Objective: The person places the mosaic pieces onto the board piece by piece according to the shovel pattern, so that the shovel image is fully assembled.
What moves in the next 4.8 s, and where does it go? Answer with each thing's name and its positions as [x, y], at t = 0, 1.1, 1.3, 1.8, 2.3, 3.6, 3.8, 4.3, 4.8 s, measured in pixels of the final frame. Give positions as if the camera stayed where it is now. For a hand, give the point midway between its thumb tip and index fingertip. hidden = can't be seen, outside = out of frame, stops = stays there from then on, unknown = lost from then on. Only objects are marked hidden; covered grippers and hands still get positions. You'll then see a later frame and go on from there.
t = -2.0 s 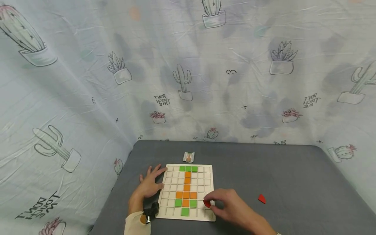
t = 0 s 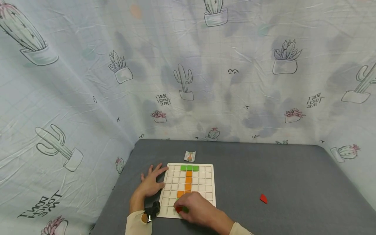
red quarter-circle mosaic piece: [264, 198] [264, 198] [264, 198] [265, 198] [266, 198] [261, 197] [260, 196] [244, 192] [223, 194]
right hand: [174, 214] [221, 208] [232, 206] [256, 204] [264, 203] [255, 200] [255, 199] [239, 195] [218, 197]

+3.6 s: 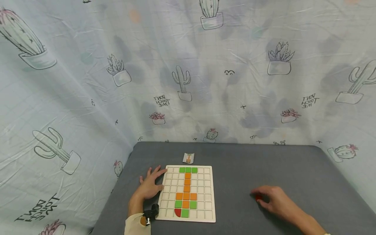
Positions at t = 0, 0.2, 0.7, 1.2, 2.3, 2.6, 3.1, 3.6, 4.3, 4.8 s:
red quarter-circle mosaic piece: [259, 197] [258, 197] [242, 193] [222, 195] [194, 209] [193, 211] stops
right hand: [253, 201] [253, 200] [238, 195] [216, 198] [188, 213] [186, 216] [185, 217] [186, 216] [206, 204] [237, 188]

